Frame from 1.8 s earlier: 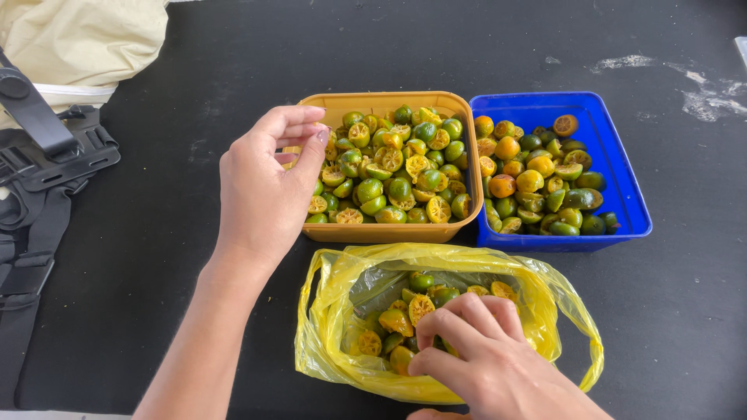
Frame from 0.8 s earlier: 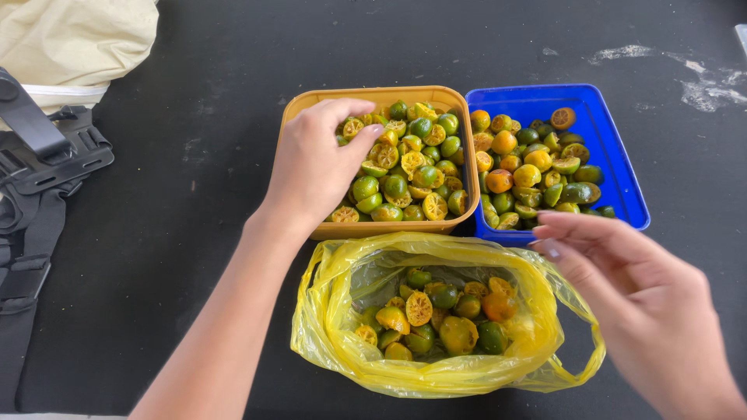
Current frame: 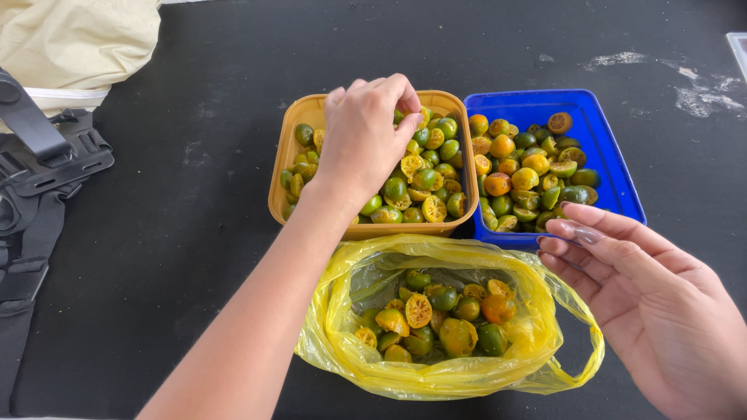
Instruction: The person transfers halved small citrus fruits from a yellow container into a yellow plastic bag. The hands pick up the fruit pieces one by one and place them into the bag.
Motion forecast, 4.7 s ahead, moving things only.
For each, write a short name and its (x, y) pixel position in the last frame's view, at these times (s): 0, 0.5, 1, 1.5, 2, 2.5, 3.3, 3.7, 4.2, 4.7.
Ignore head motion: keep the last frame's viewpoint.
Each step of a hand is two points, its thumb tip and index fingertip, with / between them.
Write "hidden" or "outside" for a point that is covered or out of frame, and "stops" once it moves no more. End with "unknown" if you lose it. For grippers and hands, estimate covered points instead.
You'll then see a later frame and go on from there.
yellowish citrus half: (421, 117) (525, 241) (421, 282) (372, 273) stops
squeezed green citrus half: hidden hidden hidden hidden (349, 136) (395, 120) (511, 226) (424, 277) (382, 294) (384, 293)
left hand: (420, 115)/(409, 112) (526, 227)/(525, 195) (360, 162)/(365, 151) (339, 141)/(337, 127) (358, 147)/(346, 138) (405, 135)/(385, 126) (479, 223)/(462, 193) (343, 165)/(341, 150) (317, 153)/(312, 132) (357, 155)/(340, 140)
right hand: (605, 233)/(571, 214) (561, 227)/(523, 201) (422, 304)/(415, 275) (435, 294)/(419, 263) (623, 203)/(582, 183) (595, 208)/(552, 185) (548, 229)/(509, 206) (428, 289)/(421, 256) (396, 294)/(390, 267) (527, 260)/(507, 237)

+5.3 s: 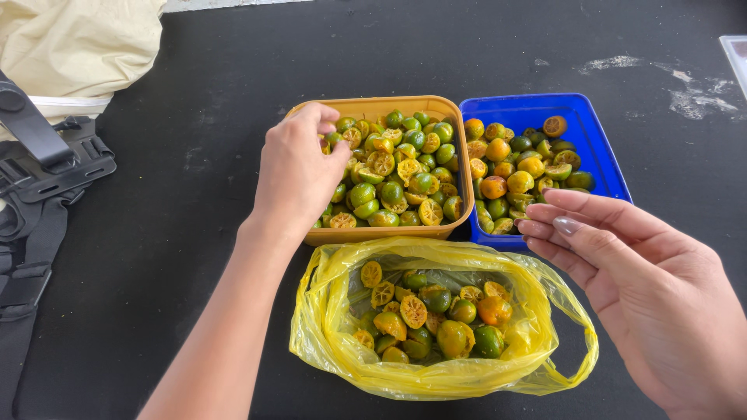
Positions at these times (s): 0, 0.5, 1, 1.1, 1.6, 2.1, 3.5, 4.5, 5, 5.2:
green citrus half: (331, 140) (494, 230) (484, 244) (468, 256) (416, 302) stops
yellow-green citrus half: hidden hidden hidden hidden hidden hidden (506, 224) (397, 274) stops
left hand: (345, 138)/(335, 114) (503, 254)/(504, 204) (463, 278)/(457, 189) (419, 239)/(414, 177) (337, 153)/(329, 135) (360, 142)/(338, 142) (474, 237)/(461, 203) (351, 132)/(347, 117) (352, 137)/(334, 126) (357, 127)/(338, 119)
right hand: (583, 220)/(553, 203) (565, 217)/(520, 202) (496, 256)/(496, 224) (472, 269)/(471, 234) (422, 309)/(413, 282) (505, 258)/(493, 235) (530, 231)/(512, 211) (439, 302)/(433, 274) (458, 284)/(448, 258) (476, 267)/(464, 246)

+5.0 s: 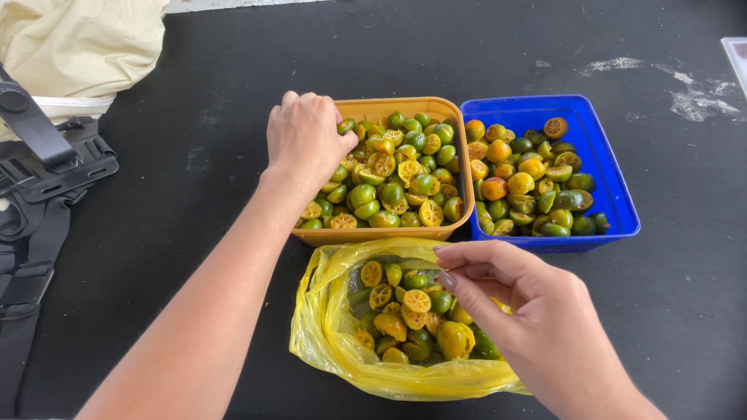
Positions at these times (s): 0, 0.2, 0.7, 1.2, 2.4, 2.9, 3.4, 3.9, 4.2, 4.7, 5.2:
green citrus half: (345, 126) (346, 117) (487, 221) (487, 247) (437, 295) (438, 309) stops
small yellow-green citrus half: hidden hidden hidden hidden (319, 145) (481, 207) (475, 248) (418, 301) (409, 297) (365, 292) (365, 292)
yellow-orange citrus half: hidden hidden hidden hidden hidden hidden hidden (324, 143) (324, 143) (319, 147) (324, 126)
left hand: (350, 137)/(333, 127) (355, 128)/(336, 119) (492, 245)/(472, 213) (402, 192)/(391, 165) (322, 150)/(330, 126) (479, 213)/(492, 156) (408, 191)/(403, 155) (304, 143)/(302, 128) (314, 149)/(311, 130) (323, 164)/(319, 138) (340, 133)/(325, 116)
right hand: (455, 284)/(445, 258) (473, 267)/(461, 246) (557, 208)/(510, 216) (517, 247)/(487, 225) (438, 303)/(424, 277) (538, 222)/(501, 201) (490, 265)/(484, 246) (427, 314)/(416, 285) (426, 311)/(410, 280) (465, 275)/(455, 247) (488, 258)/(477, 233)

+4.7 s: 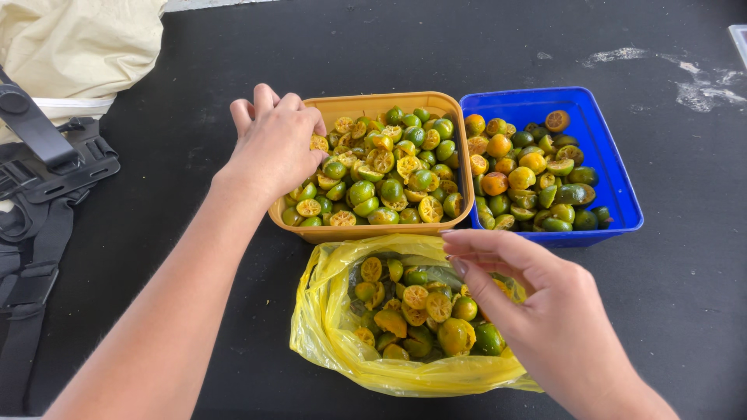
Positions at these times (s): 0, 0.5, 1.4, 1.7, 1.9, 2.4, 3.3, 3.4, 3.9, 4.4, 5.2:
yellow-orange citrus half: (319, 144) (323, 122) (410, 230) (441, 268) stops
orange citrus half: hidden hidden hidden hidden hidden (384, 138) (482, 239) (486, 242) (473, 271) stops
glossy green citrus half: hidden hidden hidden hidden hidden hidden (330, 164) (330, 164) (332, 165) (333, 166) (496, 219)
left hand: (322, 161)/(319, 135) (338, 129)/(323, 112) (411, 208)/(400, 179) (361, 170)/(355, 144) (373, 143)/(360, 114) (388, 143)/(371, 133) (479, 267)/(467, 214) (475, 261)/(456, 211) (371, 191)/(359, 170) (339, 175)/(322, 153) (503, 241)/(492, 196)
right hand: (464, 270)/(454, 242) (487, 253)/(476, 228) (481, 280)/(476, 258) (476, 279)/(470, 260) (485, 277)/(474, 255) (512, 253)/(499, 238) (501, 251)/(492, 234) (499, 254)/(490, 237) (489, 274)/(487, 247) (498, 269)/(491, 236) (549, 222)/(509, 210)

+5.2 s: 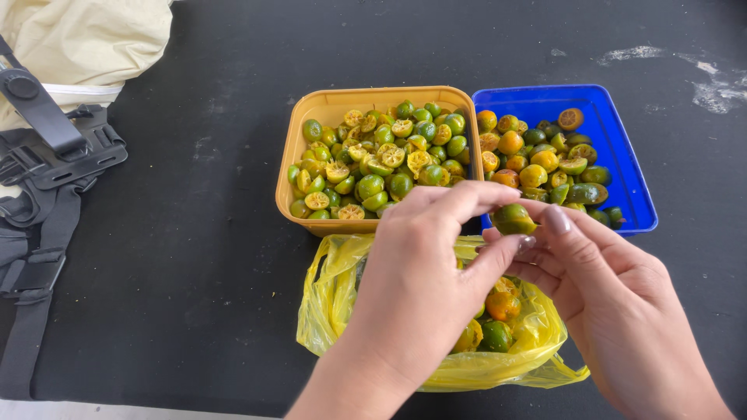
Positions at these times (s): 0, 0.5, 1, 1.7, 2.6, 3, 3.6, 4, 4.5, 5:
glossy green citrus half: (512, 219) (513, 237) (472, 262) stops
squeezed yellow citrus half: (402, 127) (402, 127) (402, 127) (414, 104) (499, 257) (471, 282) (471, 282) (471, 282) (471, 282) hidden
green citrus half: hidden hidden hidden hidden hidden (384, 131) (381, 131) (375, 126) (475, 217) (472, 255)
left hand: (521, 242)/(510, 195) (462, 218)/(457, 180) (376, 132)/(364, 97) (425, 122)/(417, 92) (443, 189)/(434, 158) (384, 139)/(368, 125) (398, 140)/(369, 141) (387, 130)/(371, 130) (489, 234)/(477, 194) (493, 285)/(472, 237)
right hand: (565, 223)/(522, 210) (516, 255)/(518, 224) (500, 274)/(496, 245) (528, 254)/(517, 233) (513, 266)/(509, 246) (509, 284)/(499, 252) (515, 279)/(504, 248) (515, 278)/(502, 247) (561, 226)/(516, 209) (508, 262)/(495, 238)

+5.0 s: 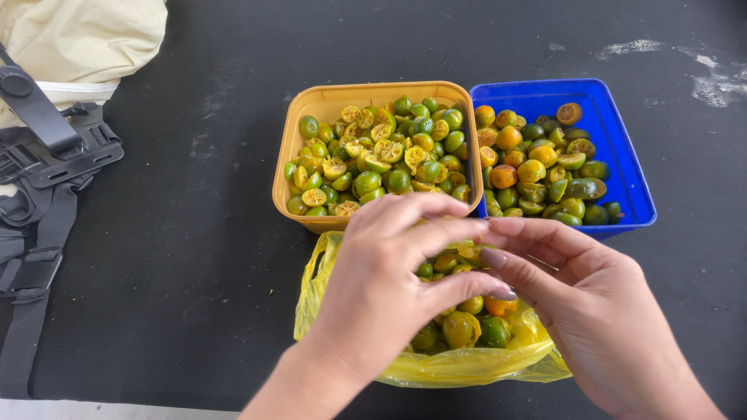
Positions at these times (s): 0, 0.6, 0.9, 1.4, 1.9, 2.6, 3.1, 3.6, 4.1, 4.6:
green citrus half: (469, 250) (412, 303) (415, 299) hidden hidden hidden hidden hidden hidden hidden
large green-yellow citrus half: hidden hidden (382, 123) (373, 126) (377, 110) (467, 226) (386, 291) (372, 295) (359, 300) (359, 300)
left hand: (488, 278)/(468, 231) (367, 120)/(369, 105) (378, 120)/(387, 109) (375, 133)/(378, 124) (372, 115)/(356, 109) (446, 248)/(436, 221) (337, 219)/(339, 204) (335, 206)/(338, 189) (416, 131)/(402, 111) (436, 125)/(412, 118)
right hand: (505, 256)/(492, 233) (424, 313)/(408, 291) (428, 317)/(410, 289) (432, 326)/(395, 293) (457, 284)/(438, 257) (482, 250)/(477, 212) (394, 308)/(379, 277) (384, 338)/(358, 299) (459, 297)/(443, 264) (491, 281)/(476, 245)

